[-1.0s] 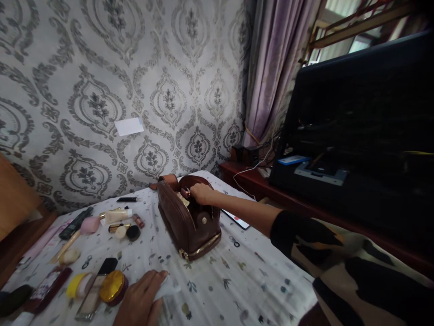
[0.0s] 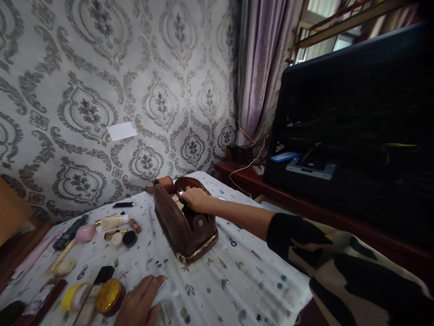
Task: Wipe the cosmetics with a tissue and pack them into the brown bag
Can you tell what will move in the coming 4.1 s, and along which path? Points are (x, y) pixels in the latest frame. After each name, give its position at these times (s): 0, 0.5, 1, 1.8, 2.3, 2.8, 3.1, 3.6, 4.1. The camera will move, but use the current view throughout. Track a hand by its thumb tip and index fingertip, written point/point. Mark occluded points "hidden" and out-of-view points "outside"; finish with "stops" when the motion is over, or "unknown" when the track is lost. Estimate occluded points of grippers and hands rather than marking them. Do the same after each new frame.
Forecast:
right hand: (187, 202)/(184, 200) (181, 209)/(175, 212) (182, 203)/(176, 204) (184, 197)/(181, 193) (185, 202)/(182, 194) (190, 207)/(187, 200) (191, 202)/(187, 197) (190, 202)/(183, 199) (176, 202)/(178, 207)

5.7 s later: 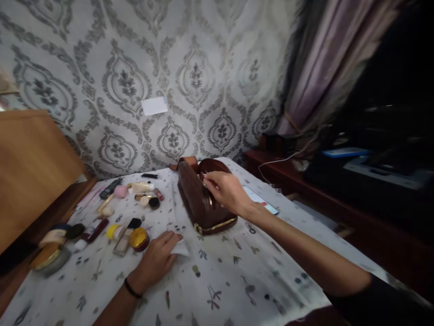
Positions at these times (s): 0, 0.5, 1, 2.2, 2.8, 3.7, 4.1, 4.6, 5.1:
white tissue: (180, 248) (141, 216) (77, 215) (81, 216) (144, 223) (150, 215) (141, 217) (155, 218) (153, 218)
frosted jar with gold lid: (52, 260) (52, 260) (52, 260) (97, 224) (155, 226) (156, 225) (154, 229) (164, 220) (163, 220)
left hand: (170, 250)/(182, 241) (134, 223)/(139, 211) (73, 222)/(74, 211) (90, 216)/(81, 213) (150, 225)/(146, 211) (152, 215)/(154, 208) (143, 216)/(143, 214) (158, 222)/(157, 207) (157, 220)/(156, 205)
right hand: (205, 181)/(205, 188) (170, 235)/(169, 241) (163, 247)/(165, 256) (155, 242)/(158, 245) (163, 221)/(153, 226) (159, 236)/(161, 215) (155, 243)/(158, 218) (171, 212)/(164, 219) (170, 215)/(163, 219)

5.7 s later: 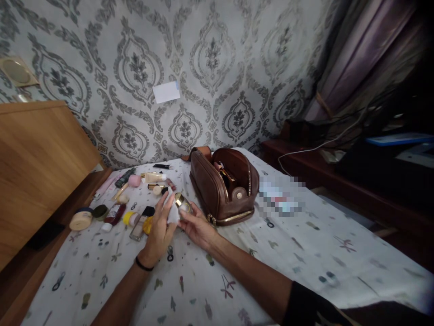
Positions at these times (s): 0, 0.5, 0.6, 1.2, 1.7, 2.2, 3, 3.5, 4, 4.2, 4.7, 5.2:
white tissue: (173, 211) (175, 210) (174, 211) (170, 214) (155, 204) (169, 213) (173, 216) (166, 212) (176, 219) (173, 221) (175, 216) (164, 212)
frosted jar with gold lid: (182, 206) (180, 202) (181, 204) (177, 222) (170, 218) (183, 210) (183, 222) (178, 222) (186, 214) (183, 215) (181, 216) (175, 221)
left hand: (174, 215)/(175, 194) (175, 214)/(165, 190) (177, 215)/(166, 190) (172, 215)/(172, 204) (159, 207)/(161, 195) (176, 216)/(175, 196) (178, 219)/(176, 205) (165, 207)/(164, 194) (186, 226)/(177, 200) (183, 222)/(175, 203) (173, 214)/(178, 201) (167, 206)/(173, 202)
right hand: (181, 212)/(185, 202) (185, 201)/(178, 206) (187, 199)/(178, 210) (175, 215)/(174, 218) (175, 221)/(173, 209) (184, 200)/(177, 202) (182, 204)/(177, 223) (183, 207)/(175, 223) (188, 199)/(179, 213) (187, 200)/(176, 216) (180, 210)/(177, 209) (168, 234)/(169, 206)

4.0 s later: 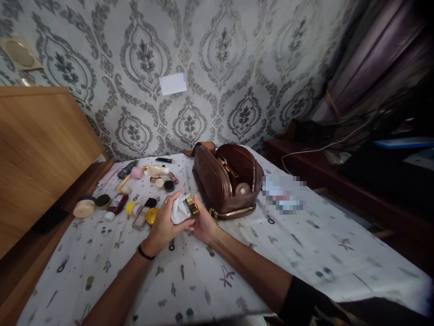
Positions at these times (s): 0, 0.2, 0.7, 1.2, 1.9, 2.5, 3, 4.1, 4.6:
white tissue: (179, 211) (177, 212) (179, 208) (168, 203) (164, 200) (167, 204) (170, 202) (161, 220) (161, 222)
frosted jar with gold lid: (189, 206) (186, 207) (185, 208) (179, 212) (178, 204) (182, 211) (181, 207) (178, 211) (176, 214)
left hand: (189, 218)/(181, 193) (186, 214)/(179, 195) (177, 205)/(182, 193) (171, 197)/(177, 194) (171, 197)/(172, 192) (173, 199)/(174, 195) (174, 199)/(173, 194) (166, 194)/(171, 206) (169, 195)/(173, 213)
right hand: (191, 192)/(182, 206) (190, 193)/(180, 208) (184, 202)/(181, 201) (171, 225)/(173, 198) (176, 215)/(181, 195) (177, 226)/(179, 201) (178, 220)/(182, 202) (178, 226)/(179, 201) (178, 229)/(177, 200)

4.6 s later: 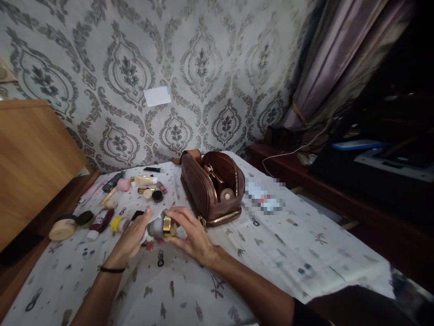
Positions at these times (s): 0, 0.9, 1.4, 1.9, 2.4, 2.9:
white tissue: (147, 235) (163, 233) (170, 212) (181, 202) (193, 190) (206, 179)
frosted jar with gold lid: (162, 226) (214, 168) (215, 171) (214, 178) (214, 183) hidden
brown leather cosmetic bag: (212, 188) (212, 188) (212, 188) (216, 194) (217, 194) (224, 195)
left hand: (154, 206)/(160, 225) (165, 223)/(163, 225) (170, 216)/(174, 201) (201, 199)/(219, 191) (197, 200)/(218, 191) (205, 177)/(218, 179)
right hand: (165, 241)/(163, 212) (218, 174)/(211, 161) (216, 182)/(209, 173) (216, 187)/(211, 182) (218, 191)/(212, 186) (217, 190)/(213, 185)

